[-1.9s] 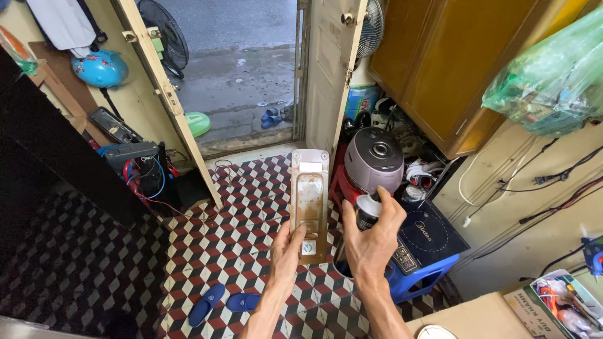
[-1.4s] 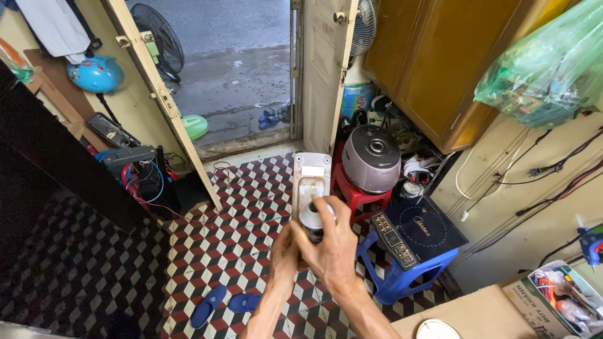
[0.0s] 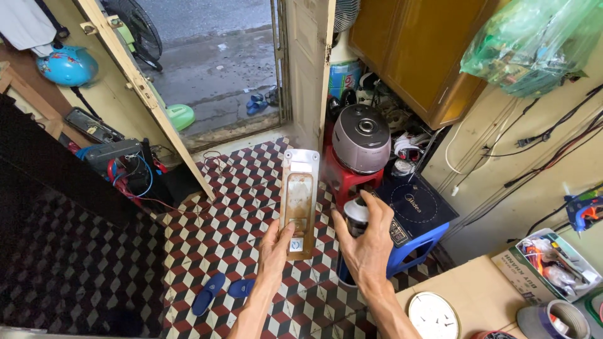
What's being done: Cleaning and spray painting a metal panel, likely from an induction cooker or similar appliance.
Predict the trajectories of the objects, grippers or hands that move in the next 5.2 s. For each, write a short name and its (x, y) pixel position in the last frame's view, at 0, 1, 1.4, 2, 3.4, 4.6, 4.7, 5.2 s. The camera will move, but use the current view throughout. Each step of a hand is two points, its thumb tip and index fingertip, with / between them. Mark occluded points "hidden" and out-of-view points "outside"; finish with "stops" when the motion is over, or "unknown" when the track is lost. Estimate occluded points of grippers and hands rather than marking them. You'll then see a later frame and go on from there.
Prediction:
long metal panel with power button: (299, 202) (311, 209) (317, 201) (324, 190) (285, 136) (251, 85) (253, 89) (257, 90)
black spray paint can: (353, 232) (342, 201) (342, 230) (336, 204) (350, 209) (259, 107) (260, 100) (258, 110)
left hand: (291, 226)/(296, 219) (303, 229)/(305, 220) (310, 222)/(314, 217) (315, 211)/(320, 206) (283, 153)/(283, 137) (249, 108)/(252, 100) (249, 112)/(253, 103) (250, 111)/(254, 104)
right hand: (334, 215)/(363, 192) (322, 195)/(346, 167) (324, 224)/(345, 197) (321, 203)/(339, 180) (372, 181)/(353, 188) (246, 104)/(258, 86) (248, 94)/(261, 77) (247, 109)/(259, 92)

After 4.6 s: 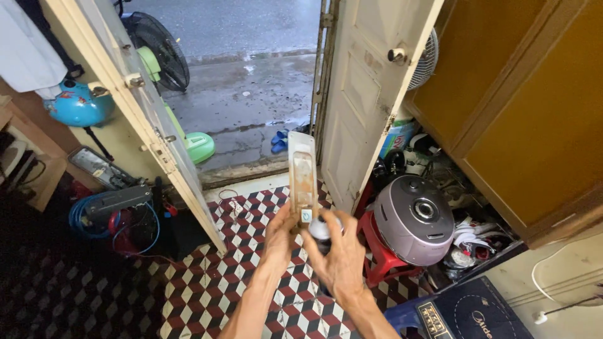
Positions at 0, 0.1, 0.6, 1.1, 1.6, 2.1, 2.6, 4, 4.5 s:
long metal panel with power button: (302, 181) (304, 185) (308, 184) (302, 183) (302, 185) (308, 186) (313, 198) (312, 205) (319, 201)
black spray paint can: (321, 245) (325, 235) (318, 243) (319, 246) (319, 246) (332, 253) (343, 223) (366, 247) (355, 280)
left hand: (298, 215)/(301, 199) (296, 218)/(301, 202) (297, 214)/(302, 202) (292, 210)/(297, 199) (293, 211)/(299, 200) (298, 212)/(304, 200) (300, 225)/(305, 215) (288, 226)/(293, 219) (298, 223)/(304, 213)
right hand: (303, 236)/(322, 211) (307, 222)/(329, 199) (301, 237)/(322, 215) (303, 231)/(327, 209) (305, 232)/(330, 212) (318, 238)/(344, 218) (329, 206)/(355, 189) (358, 218)/(389, 203) (342, 257)/(366, 241)

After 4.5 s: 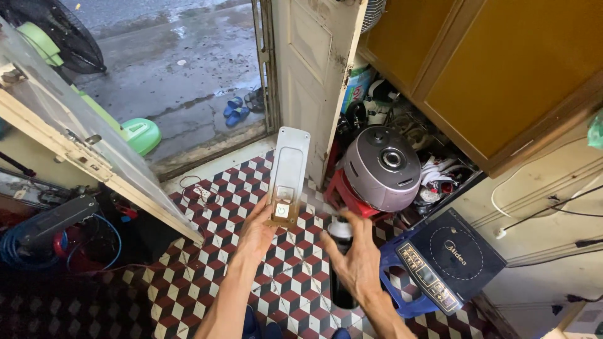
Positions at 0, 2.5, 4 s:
long metal panel with power button: (287, 177) outside hidden
black spray paint can: (341, 256) outside hidden
left hand: (270, 205)/(274, 192) outside unknown
right hand: (323, 236)/(344, 213) outside unknown

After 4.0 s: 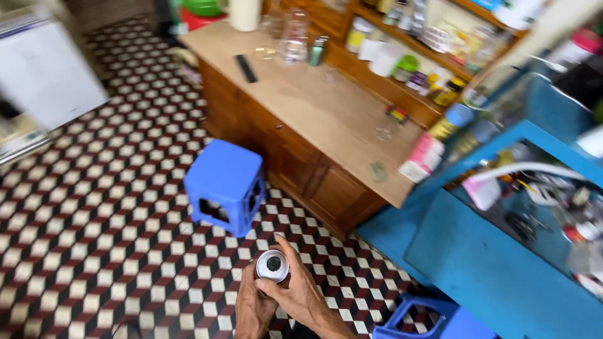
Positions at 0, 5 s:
small pale green remote control: (378, 171) outside
right hand: (260, 283)/(280, 237) outside

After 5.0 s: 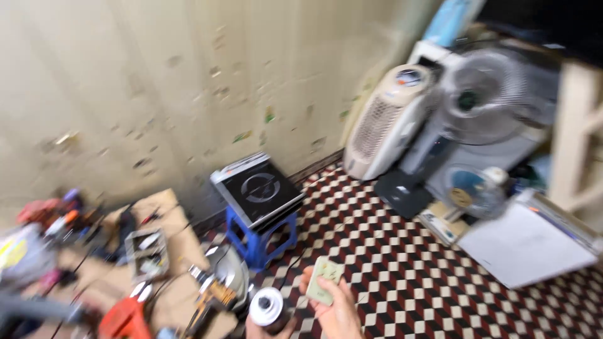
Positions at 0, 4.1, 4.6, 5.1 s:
small pale green remote control: (324, 281) outside outside outside
right hand: (321, 279)/(318, 266) outside outside outside

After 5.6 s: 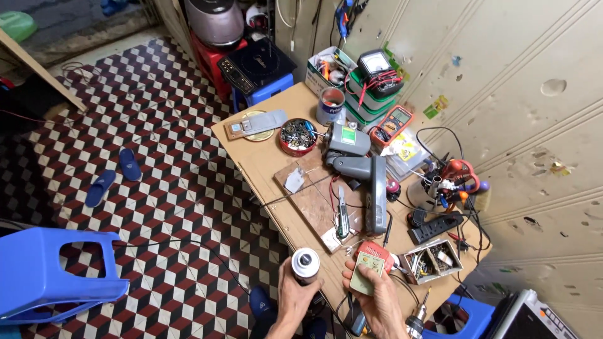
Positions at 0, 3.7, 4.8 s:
small pale green remote control: (367, 273) outside outside
left hand: (321, 281)/(293, 256) outside outside
right hand: (363, 266)/(359, 259) outside outside

